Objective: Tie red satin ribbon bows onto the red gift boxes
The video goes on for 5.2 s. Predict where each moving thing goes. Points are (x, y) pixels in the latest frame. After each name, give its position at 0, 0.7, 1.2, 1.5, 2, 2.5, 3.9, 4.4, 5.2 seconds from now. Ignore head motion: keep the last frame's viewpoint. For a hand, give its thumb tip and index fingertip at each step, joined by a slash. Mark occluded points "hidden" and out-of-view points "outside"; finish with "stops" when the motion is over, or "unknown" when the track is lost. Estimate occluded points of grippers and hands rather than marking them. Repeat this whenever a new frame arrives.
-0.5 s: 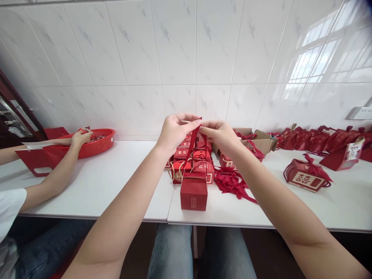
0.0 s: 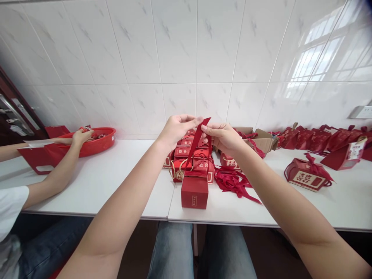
red satin ribbon: (198, 143) (195, 152) (196, 149) (196, 148) (194, 170) (196, 183) (195, 181) (205, 179) (203, 179)
left hand: (205, 119)/(201, 123) (191, 133)/(200, 147) (197, 147)/(195, 142) (198, 143)/(193, 137) (156, 161)/(155, 156) (142, 184)/(141, 181) (183, 174)/(181, 186) (202, 182)/(201, 178) (198, 167)/(198, 169)
right hand: (202, 128)/(203, 136) (206, 143)/(202, 147) (204, 146)/(197, 149) (202, 146)/(197, 148) (233, 172)/(238, 180) (249, 199)/(255, 208) (211, 182)/(215, 188) (211, 176)/(212, 178) (198, 177)/(203, 183)

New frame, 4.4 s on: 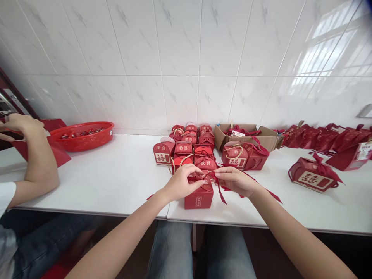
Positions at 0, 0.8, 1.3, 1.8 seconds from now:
red satin ribbon: (208, 177) (206, 178) (200, 177) (201, 168)
left hand: (205, 181)/(204, 176) (201, 165)/(200, 167) (189, 175)/(183, 184) (204, 155)/(205, 147)
right hand: (215, 175)/(216, 177) (201, 176)/(206, 182) (197, 175)/(198, 179) (195, 175)/(205, 185)

